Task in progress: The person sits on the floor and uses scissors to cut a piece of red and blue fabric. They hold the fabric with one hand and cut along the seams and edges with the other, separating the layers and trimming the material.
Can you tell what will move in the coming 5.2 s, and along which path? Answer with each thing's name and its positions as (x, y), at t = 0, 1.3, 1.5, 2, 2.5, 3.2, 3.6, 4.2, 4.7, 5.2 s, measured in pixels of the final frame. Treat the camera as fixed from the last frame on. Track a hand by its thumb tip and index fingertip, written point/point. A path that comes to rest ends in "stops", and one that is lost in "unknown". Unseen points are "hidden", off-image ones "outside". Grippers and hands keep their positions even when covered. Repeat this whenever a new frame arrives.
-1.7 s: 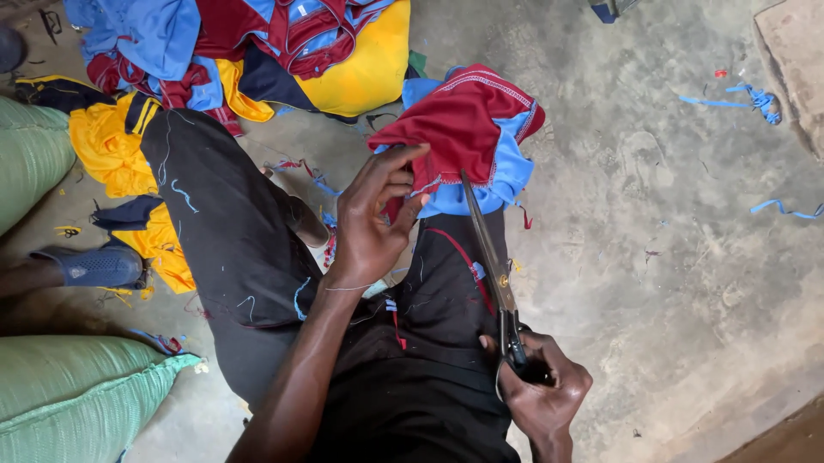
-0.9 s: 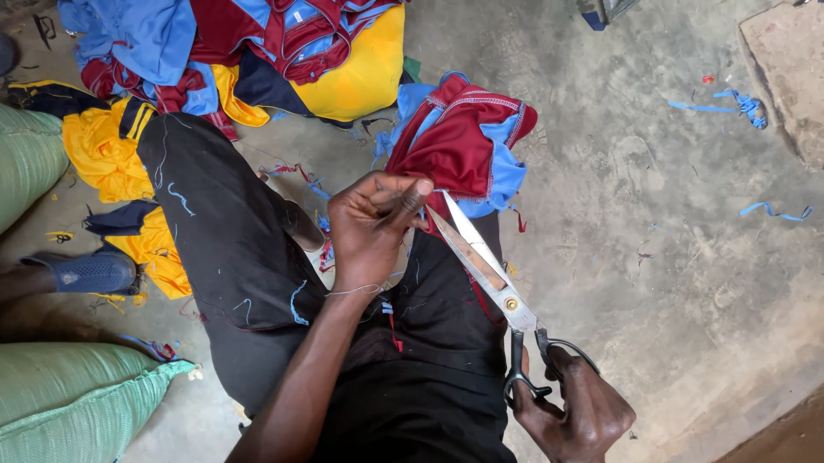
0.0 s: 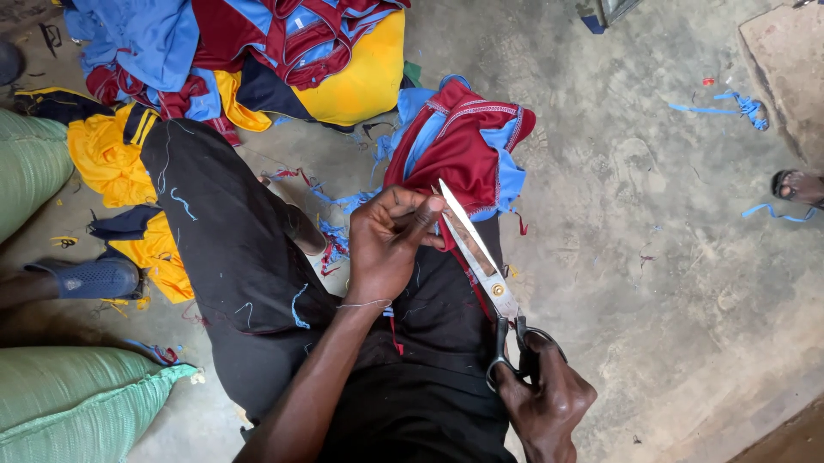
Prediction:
light blue and maroon shirt: (456, 154) (458, 148) (454, 148) (460, 154) (466, 156) (467, 157) (464, 154) (469, 157) (474, 160) (467, 150)
left hand: (437, 208)/(433, 208) (408, 192)/(399, 151) (422, 208)/(380, 120) (428, 231)/(397, 129) (446, 253)/(425, 143) (447, 246)/(424, 140) (437, 209)/(426, 144) (449, 256)/(427, 132) (454, 263)/(437, 144) (451, 242)/(432, 144)
right hand: (500, 358)/(526, 335) (478, 357)/(506, 354) (478, 355)/(506, 352) (476, 350)/(506, 346) (465, 348)/(503, 355) (471, 343)/(502, 358) (471, 348)/(505, 356) (459, 356)/(502, 362) (464, 346)/(500, 359) (465, 359)/(511, 364)

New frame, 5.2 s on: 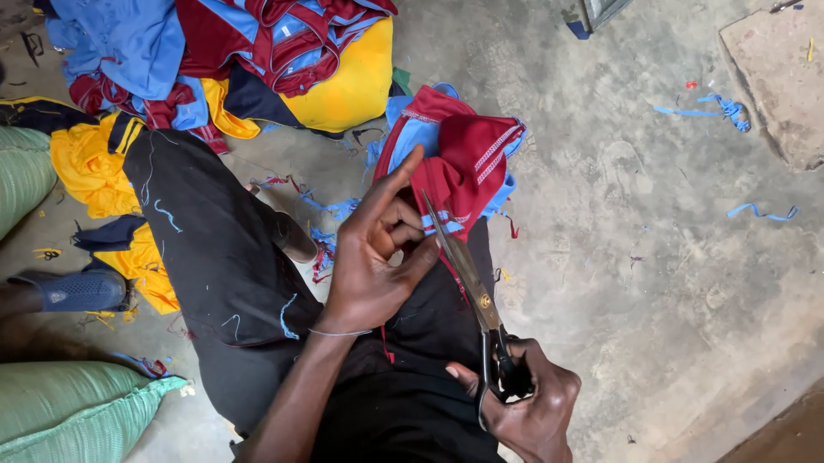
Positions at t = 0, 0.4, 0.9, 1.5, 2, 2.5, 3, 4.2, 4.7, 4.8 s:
large black-handled tailor's scissors: (484, 301) (484, 301) (489, 304) (486, 307) (464, 298) (472, 302) (475, 299) (482, 307) stops
left hand: (439, 249)/(418, 152) (440, 246)/(424, 156) (453, 266)/(422, 166) (445, 263)/(406, 155) (413, 230)/(387, 154) (428, 248)/(405, 159) (434, 260)/(420, 165) (421, 209)/(424, 180) (415, 211)/(417, 183) (424, 217)/(423, 187)

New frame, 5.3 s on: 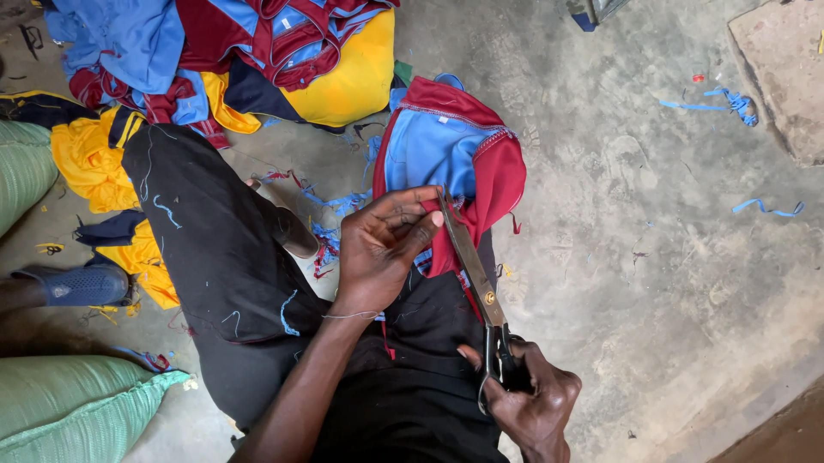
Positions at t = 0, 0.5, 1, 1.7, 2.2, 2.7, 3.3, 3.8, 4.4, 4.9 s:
large black-handled tailor's scissors: (489, 297) (491, 300) (489, 301) (493, 325) (502, 295) (492, 287) (497, 308) (498, 315) (559, 271) (540, 277)
light blue and maroon shirt: (451, 162) (451, 161) (453, 163) (447, 162) (454, 164) (455, 161) (457, 159) (457, 159) (459, 177) (457, 181)
left hand: (440, 225)/(439, 194) (439, 224)/(432, 190) (440, 229)/(430, 200) (410, 217)/(423, 185) (442, 225)/(439, 208) (426, 212)/(427, 182) (394, 196)/(395, 182) (418, 228)/(398, 183) (490, 336)/(516, 302) (412, 117)/(414, 116)
right hand: (470, 353)/(503, 356) (468, 362)/(507, 366) (462, 363)/(502, 365) (489, 377)/(505, 382) (496, 356)/(504, 354) (500, 365)/(511, 340) (508, 383)/(533, 350) (511, 361)/(529, 364) (514, 324)/(535, 322) (521, 350)/(528, 336)

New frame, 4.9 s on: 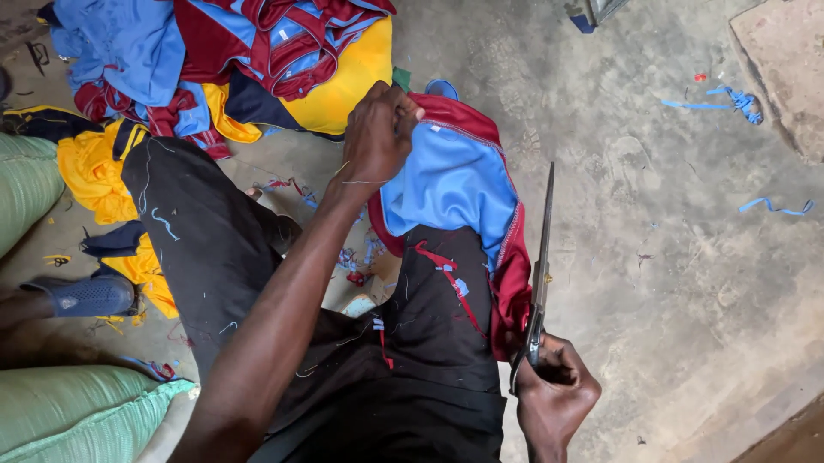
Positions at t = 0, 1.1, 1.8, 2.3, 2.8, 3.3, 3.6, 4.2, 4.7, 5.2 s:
large black-handled tailor's scissors: (541, 279) (533, 286) (564, 192) (771, 162) (788, 153) (556, 239) (584, 259) (490, 327) (464, 332) (471, 329)
light blue and maroon shirt: (456, 183) (466, 188) (456, 173) (374, 127) (459, 112) (435, 184) (423, 187) (424, 176) stops
left hand: (408, 120)/(410, 119) (452, 136)/(445, 137) (401, 179)/(392, 176) outside/(85, 16) unknown
right hand: (522, 354)/(529, 338) (527, 365)/(536, 350) (521, 245)/(553, 247) (613, 291)/(657, 276) (662, 215)/(681, 230) (526, 298)/(542, 292) (527, 308)/(529, 323) (484, 382)/(509, 379) (469, 397)/(489, 382) (466, 389)/(491, 379)

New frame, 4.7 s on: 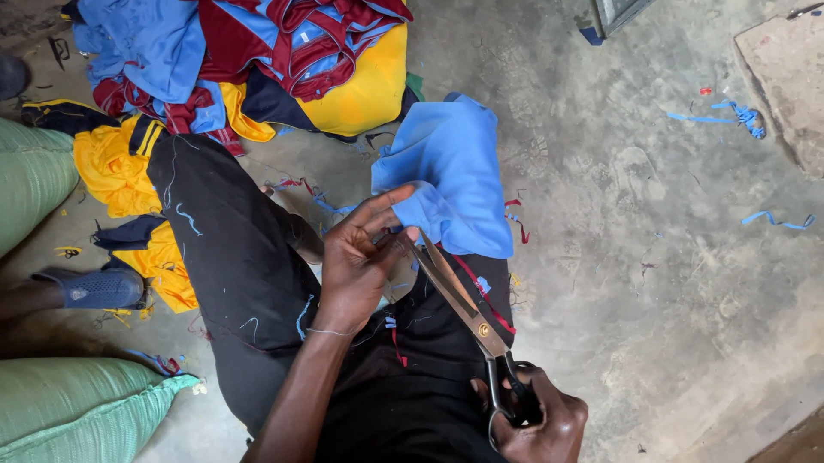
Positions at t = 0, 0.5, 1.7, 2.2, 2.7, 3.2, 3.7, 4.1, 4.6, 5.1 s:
large black-handled tailor's scissors: (483, 329) (490, 326) (486, 312) (530, 258) (485, 301) (472, 309) (462, 315) (463, 313) stops
light blue and maroon shirt: (445, 180) (449, 181) (448, 184) (449, 211) (445, 221) (452, 220) stops
left hand: (420, 240)/(413, 191) (422, 243)/(415, 193) (445, 273)/(426, 194) (458, 333)/(494, 260) (368, 179)/(370, 146) (406, 235)/(398, 188) (413, 244)/(400, 179) (415, 249)/(402, 179) (416, 253)/(394, 171) (427, 267)/(412, 179)
right hand: (487, 393)/(508, 379) (484, 386)/(509, 376) (485, 380)/(498, 387) (501, 324)/(520, 317) (459, 377)/(482, 368) (451, 380)/(494, 386) (440, 385)/(484, 395) (442, 383)/(485, 390) (451, 378)/(486, 382) (445, 373)/(485, 379)

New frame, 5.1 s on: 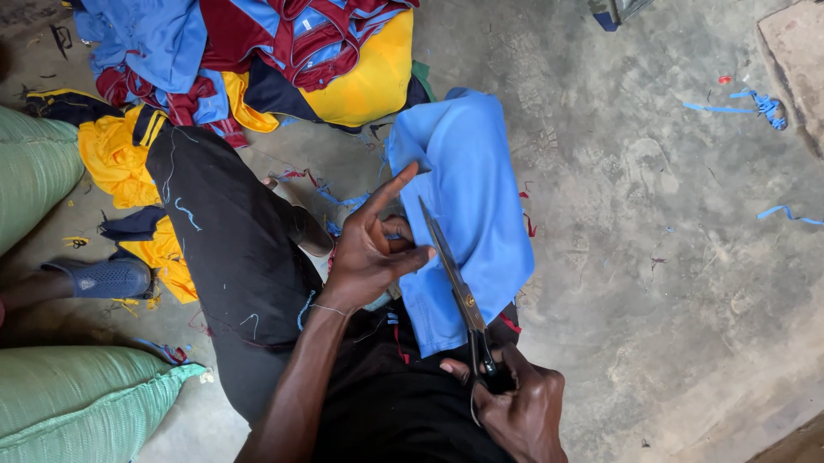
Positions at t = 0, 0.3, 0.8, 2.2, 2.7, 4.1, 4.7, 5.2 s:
large black-handled tailor's scissors: (466, 301) (466, 295) (464, 300) (466, 295) (468, 288) (477, 286) stops
left hand: (431, 260)/(417, 169) (439, 276)/(420, 168) (420, 228)/(411, 167) (424, 239)/(411, 164) (435, 252)/(420, 163) (427, 225)/(417, 166) stops
right hand: (449, 366)/(491, 374) (444, 360)/(485, 371) (443, 363)/(490, 370) (453, 361)/(486, 368) (472, 356)/(487, 360) (464, 343)/(507, 355) (460, 345)/(501, 347) (463, 341)/(504, 349)

